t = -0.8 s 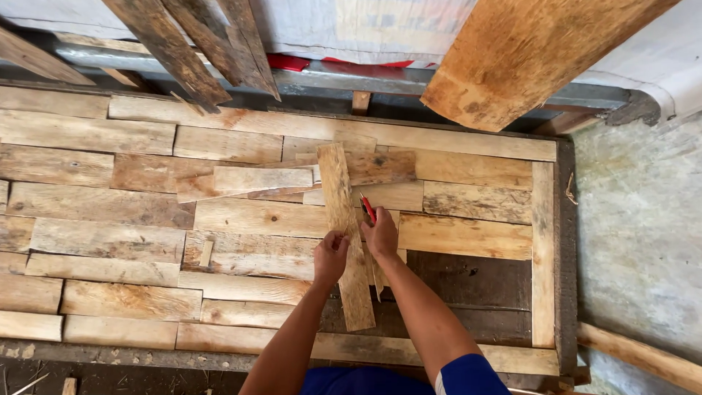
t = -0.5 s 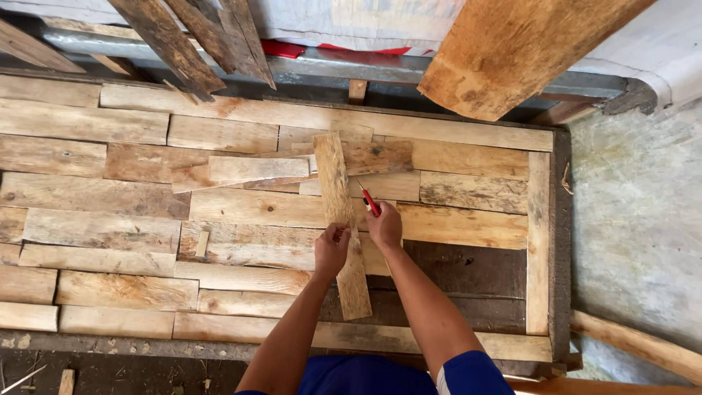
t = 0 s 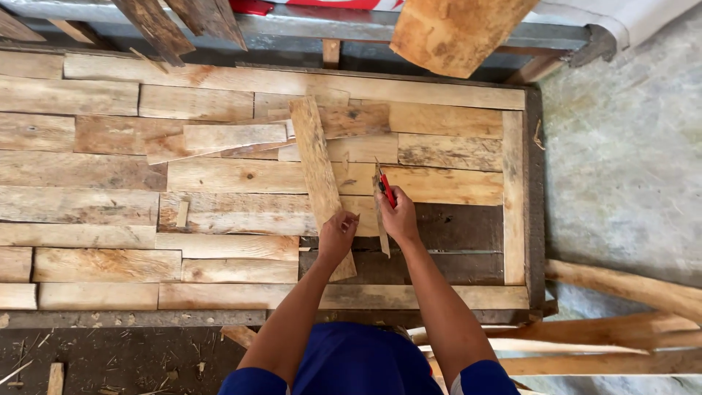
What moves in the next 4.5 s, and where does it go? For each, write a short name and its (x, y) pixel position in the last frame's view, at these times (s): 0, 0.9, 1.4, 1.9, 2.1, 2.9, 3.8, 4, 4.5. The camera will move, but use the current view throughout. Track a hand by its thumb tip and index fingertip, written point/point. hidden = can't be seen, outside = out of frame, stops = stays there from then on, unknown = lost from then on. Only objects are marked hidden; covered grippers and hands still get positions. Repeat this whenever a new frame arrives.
red utility knife: (386, 189) (400, 235) (404, 238) (385, 206) (367, 188) (351, 160) (367, 178) (378, 211) (377, 239)
thin wood offcut strip: (381, 223) (386, 239) (372, 238) hidden hidden hidden hidden hidden hidden
left hand: (356, 221)/(354, 219) (366, 248)/(370, 241) (369, 246)/(368, 235) (369, 248)/(372, 247) (371, 253)/(371, 251) (333, 212)/(335, 211) (325, 220)/(324, 218) (326, 226)/(325, 224) (330, 238)/(329, 235)
right hand: (379, 194)/(382, 196) (393, 234)/(394, 230) (401, 242)/(400, 236) (384, 210)/(385, 205) (366, 191)/(370, 186) (346, 164)/(352, 163) (357, 184)/(364, 186) (370, 216)/(377, 213) (377, 248)/(381, 242)

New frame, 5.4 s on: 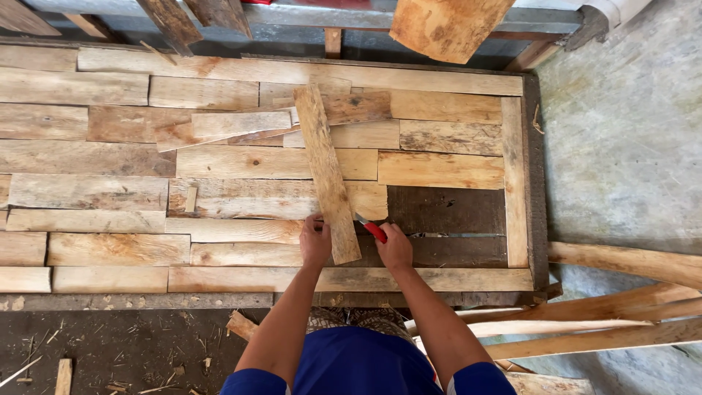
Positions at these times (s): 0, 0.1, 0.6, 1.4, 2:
red utility knife: (374, 230) (376, 231) (384, 229) (392, 223) (363, 227)
long speckled wooden slat: (327, 174) (327, 174) (332, 175) (333, 176) (303, 193)
left hand: (327, 222)/(321, 216) (328, 223)/(320, 215) (334, 222)/(328, 214) (349, 230)/(347, 229) (338, 230)/(339, 230)
right hand: (374, 239)/(380, 231) (377, 239)/(382, 232) (383, 236)/(389, 231) (381, 228)/(391, 226) (354, 250)/(368, 216)

